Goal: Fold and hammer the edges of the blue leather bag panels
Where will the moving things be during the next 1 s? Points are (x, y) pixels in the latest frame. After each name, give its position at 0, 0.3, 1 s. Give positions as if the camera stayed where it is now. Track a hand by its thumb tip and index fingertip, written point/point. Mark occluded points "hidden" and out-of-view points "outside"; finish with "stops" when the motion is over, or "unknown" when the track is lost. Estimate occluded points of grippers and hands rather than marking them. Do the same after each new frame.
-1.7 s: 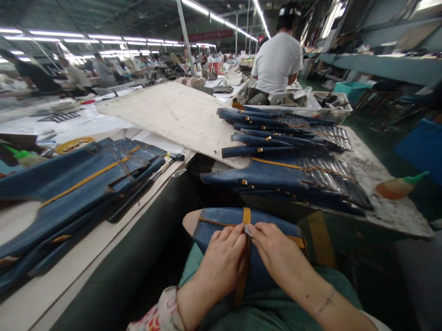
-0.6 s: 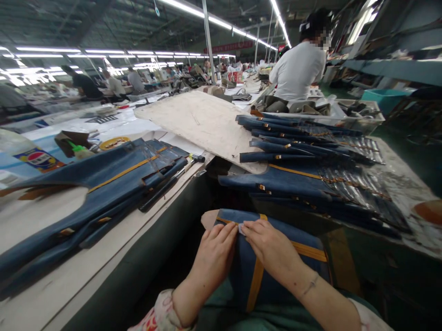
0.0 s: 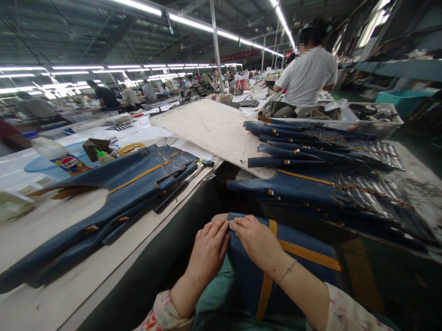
small gray folding tool: (233, 224) (268, 241) (288, 261)
black-handled hammer: (184, 185) (184, 185) (194, 178)
left hand: (227, 236)/(230, 223) (226, 235)/(230, 223) (189, 190)/(185, 192)
right hand: (239, 232)/(230, 226) (280, 252)/(261, 241) (300, 282)/(285, 260)

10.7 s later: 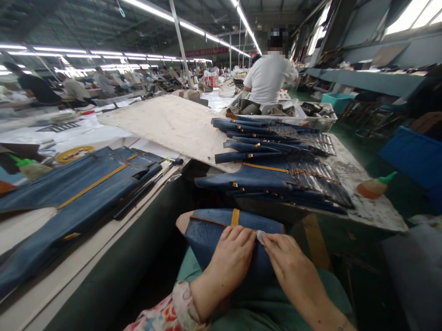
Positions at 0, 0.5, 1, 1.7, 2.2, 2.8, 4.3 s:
blue leather panel with yellow strips: (242, 253) (239, 258) (236, 260) (235, 256) stops
small gray folding tool: (262, 237) (243, 234) (239, 234) (237, 232) (239, 228) (238, 233) (200, 223)
left hand: (251, 248)/(259, 236) (227, 250)/(236, 233) (223, 243)/(228, 232) (225, 239)/(234, 235) (226, 240)/(235, 232) (227, 243)/(233, 239) (192, 233)/(195, 221)
right hand: (271, 249)/(258, 236) (250, 244)/(240, 234) (247, 240)/(237, 234) (245, 240)/(235, 232) (247, 236)/(237, 227) (248, 240)/(235, 233) (209, 228)/(199, 223)

